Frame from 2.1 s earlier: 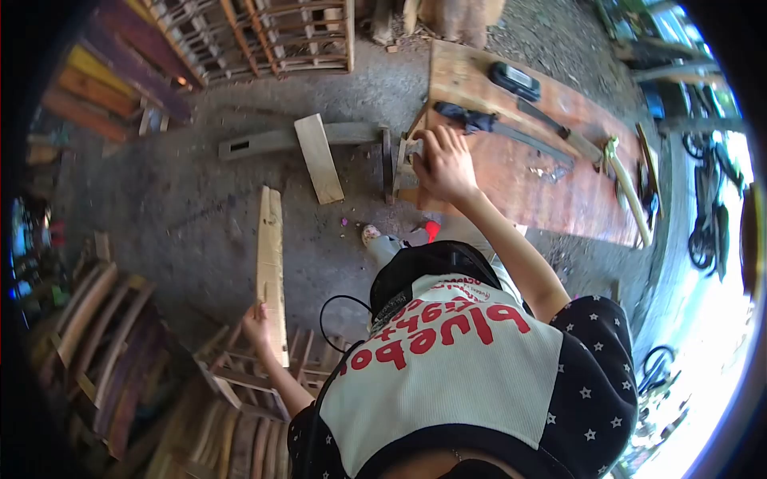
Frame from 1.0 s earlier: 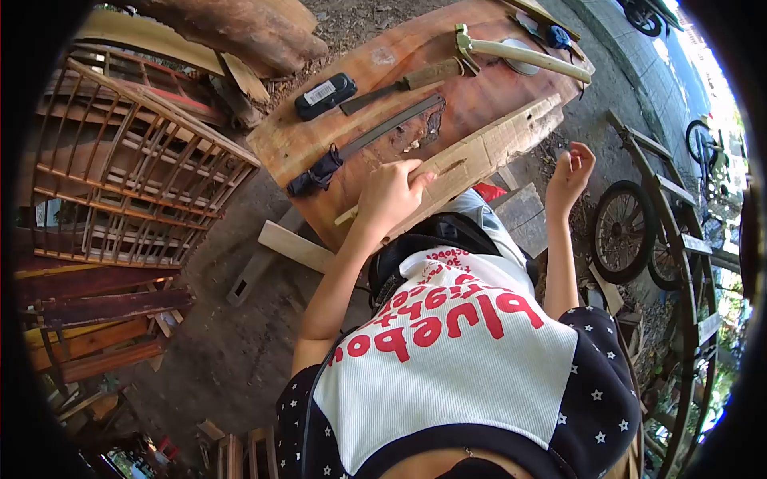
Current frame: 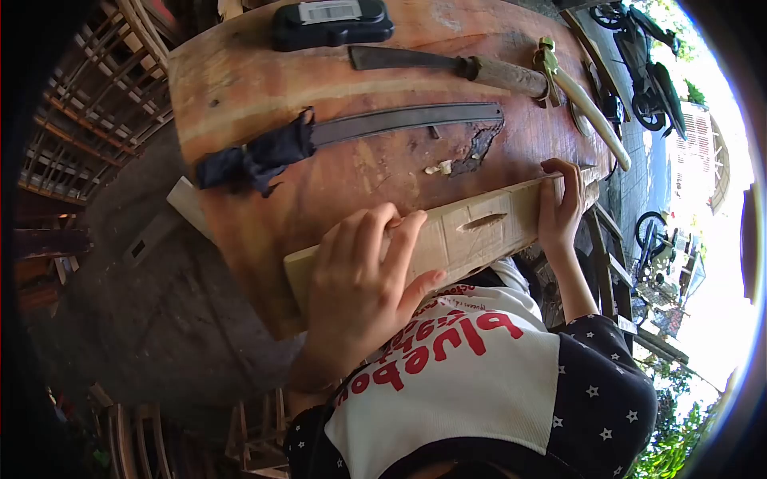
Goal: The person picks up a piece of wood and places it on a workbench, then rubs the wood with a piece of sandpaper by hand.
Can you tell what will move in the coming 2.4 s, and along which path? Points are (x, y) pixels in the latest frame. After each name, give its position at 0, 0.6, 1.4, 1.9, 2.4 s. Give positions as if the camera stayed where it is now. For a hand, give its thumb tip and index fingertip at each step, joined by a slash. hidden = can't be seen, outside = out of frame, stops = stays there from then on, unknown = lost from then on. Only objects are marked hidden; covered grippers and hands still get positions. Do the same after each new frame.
long pale wooden plank: (479, 231) (499, 213) (530, 237) (551, 254) (505, 227)
folded blue-and-white sandpaper: hidden hidden hidden (563, 233) (536, 216)
left hand: (443, 269)/(420, 214) (430, 296)/(412, 210) unknown
right hand: (545, 179)/(545, 165) (618, 91)/(622, 76) unknown

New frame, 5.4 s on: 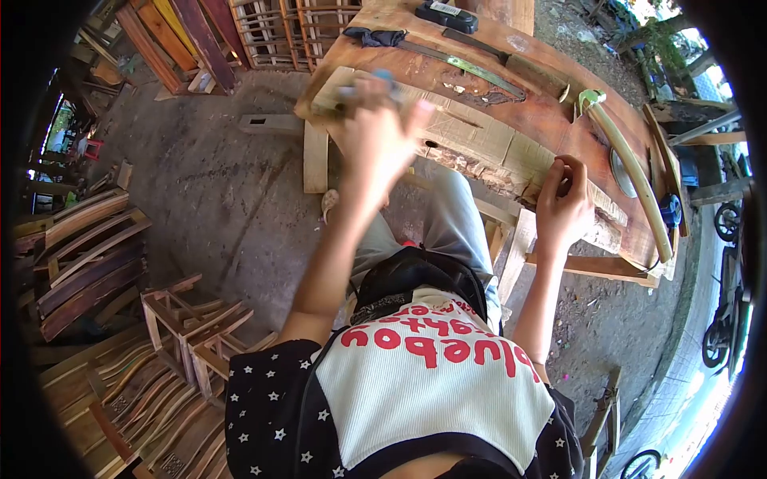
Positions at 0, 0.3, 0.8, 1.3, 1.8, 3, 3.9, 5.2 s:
folded blue-and-white sandpaper: (372, 87) (353, 79) (329, 85) (334, 84) (396, 104) (339, 89) (369, 102) (420, 91)
left hand: (426, 100)/(379, 86) (365, 93)/(358, 102) (338, 90)/(326, 82) (349, 93)/(345, 86) (409, 119)/(403, 103) (348, 100)/(347, 100) (369, 109)/(376, 98) (438, 97)/(426, 102)

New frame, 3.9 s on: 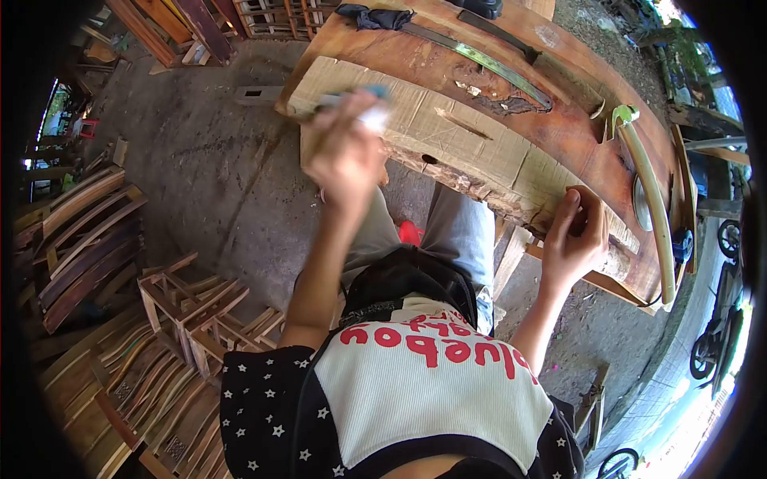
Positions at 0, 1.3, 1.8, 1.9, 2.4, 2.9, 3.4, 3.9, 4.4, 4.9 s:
folded blue-and-white sandpaper: (361, 105) (425, 96) (478, 140) (403, 91) (330, 76) (314, 78) (396, 111) (476, 169) (489, 178) (460, 169)
left hand: (360, 116)/(369, 99) (448, 108)/(433, 108) (491, 162)/(485, 135) (410, 118)/(399, 105) (335, 95)/(330, 84) (332, 98)/(318, 96) (410, 135)/(394, 108) (487, 205)/(492, 174) (499, 213)/(497, 186) (452, 198)/(469, 177)

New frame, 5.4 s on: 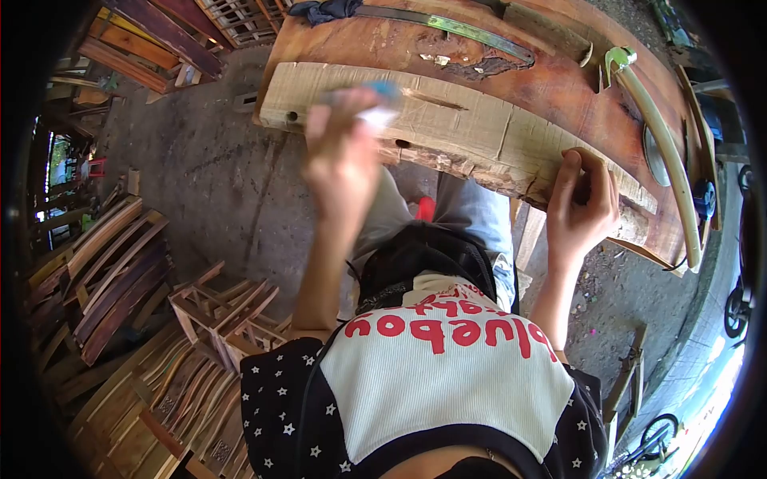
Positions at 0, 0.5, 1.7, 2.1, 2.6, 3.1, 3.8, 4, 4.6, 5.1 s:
long pale wooden plank: (459, 127) (460, 127) (462, 132) (462, 130) (464, 134) (470, 134) stops
folded blue-and-white sandpaper: (367, 103) (308, 76) (456, 129) (440, 128) (376, 99) (340, 90) (428, 103) (325, 95) (318, 79) (400, 74)
left hand: (366, 120)/(368, 109) (323, 93)/(318, 96) (469, 157)/(469, 127) (455, 156)/(457, 122) (384, 124)/(373, 102) (352, 124)/(350, 101) (436, 132)/(435, 96) (330, 121)/(326, 96) (330, 110)/(324, 102) (415, 97)/(407, 99)

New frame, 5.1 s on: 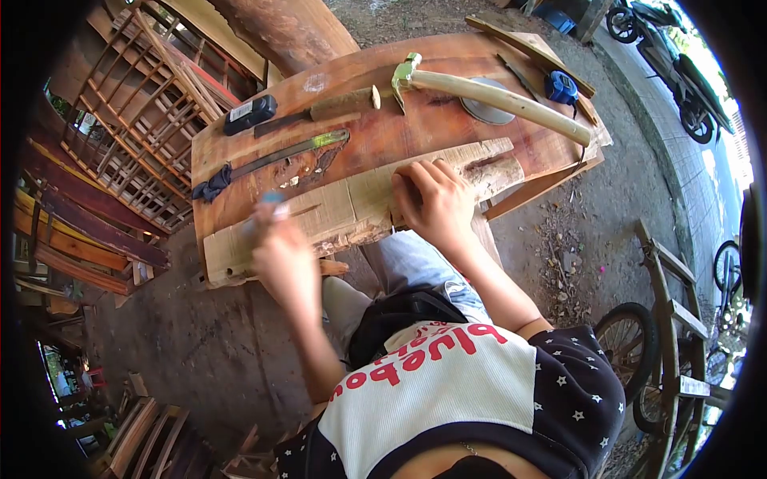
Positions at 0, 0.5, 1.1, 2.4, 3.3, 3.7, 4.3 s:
long pale wooden plank: (336, 216) (336, 214) (340, 215) (380, 199) stops
folded blue-and-white sandpaper: (270, 208) (299, 213) (329, 204) (496, 175) (507, 166) (491, 158) (438, 157)
left hand: (284, 218)/(285, 221) (311, 225)/(301, 211) (353, 223)/(335, 192) (375, 239)/(325, 184) stops
right hand: (398, 183)/(403, 179) (397, 180)/(402, 177) (367, 221)/(366, 193) (474, 184)/(470, 172) (492, 178)/(482, 163) (475, 167)/(464, 157) (418, 182)/(411, 157)

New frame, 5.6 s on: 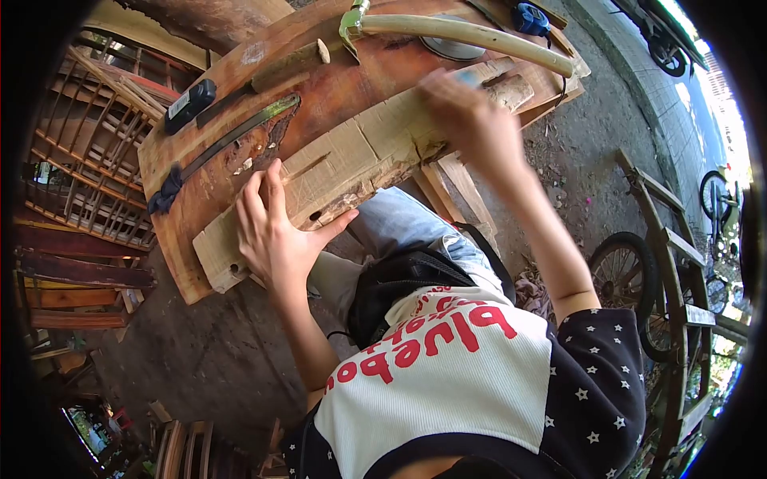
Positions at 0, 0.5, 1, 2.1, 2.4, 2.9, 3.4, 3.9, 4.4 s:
folded blue-and-white sandpaper: (457, 84) (424, 103) (464, 83) (397, 104) (439, 106) (458, 99) (498, 95) (500, 93) (401, 132)
right hand: (440, 106)/(424, 86) (421, 130)/(402, 114) (449, 108)/(434, 90) (379, 136)/(366, 111) (425, 129)/(410, 111) (439, 125)/(425, 108) (491, 105)/(483, 94) (488, 103)/(479, 92) (384, 163)/(373, 161)

